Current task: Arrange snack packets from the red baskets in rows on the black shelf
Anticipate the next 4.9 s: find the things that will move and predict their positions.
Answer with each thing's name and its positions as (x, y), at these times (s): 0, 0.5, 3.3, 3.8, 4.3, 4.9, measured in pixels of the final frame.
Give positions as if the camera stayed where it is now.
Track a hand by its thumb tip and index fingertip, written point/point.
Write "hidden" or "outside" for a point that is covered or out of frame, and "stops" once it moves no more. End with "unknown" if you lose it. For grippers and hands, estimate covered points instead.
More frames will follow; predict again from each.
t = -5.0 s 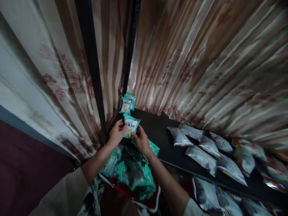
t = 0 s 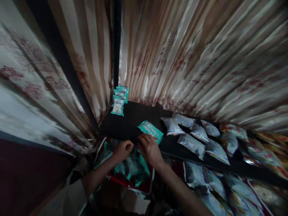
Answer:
teal and white snack packet: hidden (129, 158) (115, 111) stops
left hand: (131, 147)/(134, 145) (128, 163)/(127, 155) (113, 120)/(110, 111) (115, 118)/(111, 110) (116, 117)/(112, 109) (115, 121)/(112, 112)
right hand: (140, 144)/(138, 139) (132, 165)/(131, 152) (121, 114)/(122, 109) (122, 106)/(119, 105) (125, 100)/(120, 101) (121, 115)/(122, 111)

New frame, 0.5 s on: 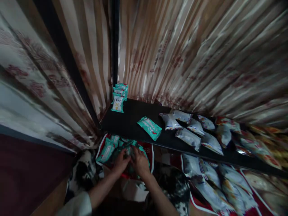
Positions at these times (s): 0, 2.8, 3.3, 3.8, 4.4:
teal and white snack packet: (130, 151) (115, 108) stops
left hand: (129, 156)/(127, 149) (113, 116)/(111, 108) (116, 114)/(112, 106) (117, 113)/(112, 106) (116, 117)/(113, 108)
right hand: (133, 158)/(132, 146) (121, 111)/(122, 106) (122, 103)/(119, 102) (125, 97)/(120, 99) (121, 111)/(123, 108)

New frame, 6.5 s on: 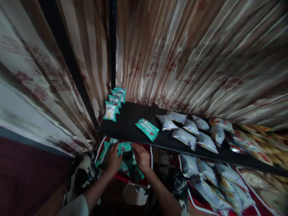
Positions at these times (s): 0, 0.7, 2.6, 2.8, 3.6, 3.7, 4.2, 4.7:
teal and white snack packet: (125, 148) (124, 159) (107, 116) (108, 116) (107, 118) stops
teal and white snack packet: hidden hidden hidden hidden (109, 149) (112, 148) (120, 162) (123, 160)
right hand: (134, 149)/(131, 145) (136, 149)/(135, 144) (110, 122)/(112, 116) (109, 122)/(113, 116) (108, 158)/(109, 154) (110, 157)/(110, 155) (118, 162)/(118, 158) (126, 161)/(126, 154)

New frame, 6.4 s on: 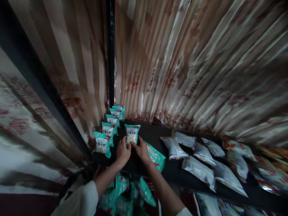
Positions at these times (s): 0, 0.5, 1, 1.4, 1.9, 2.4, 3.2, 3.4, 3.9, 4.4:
teal and white snack packet: (132, 134) (128, 139) stops
teal and white snack packet: (155, 157) (148, 152) (152, 166) (146, 180) (166, 199) (153, 196) (166, 190) (169, 188) (145, 138) (134, 116)
left hand: (128, 144)/(126, 137) (125, 149)/(125, 140) (145, 175)/(150, 158) (143, 182)/(145, 170) (149, 191)/(147, 178) (145, 201)/(143, 187) unknown
right hand: (131, 141)/(135, 135) (147, 161)/(149, 150) (155, 174)/(149, 166) (153, 183)/(146, 175) (174, 215)/(172, 190) outside/(175, 198) outside outside (148, 144)/(147, 140) (135, 119)/(136, 118)

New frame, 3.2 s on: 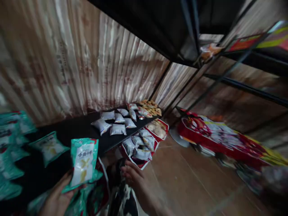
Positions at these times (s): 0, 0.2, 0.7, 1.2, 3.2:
teal and white snack packet: (50, 148) (50, 148) (50, 148) (50, 148) (67, 121)
teal and white snack packet: (107, 154) (109, 152) (86, 127) (75, 112) (69, 111)
right hand: (129, 170)/(127, 165) (142, 165)/(138, 162) (90, 131)/(91, 128) (78, 115)/(79, 113) (79, 129)/(80, 124)

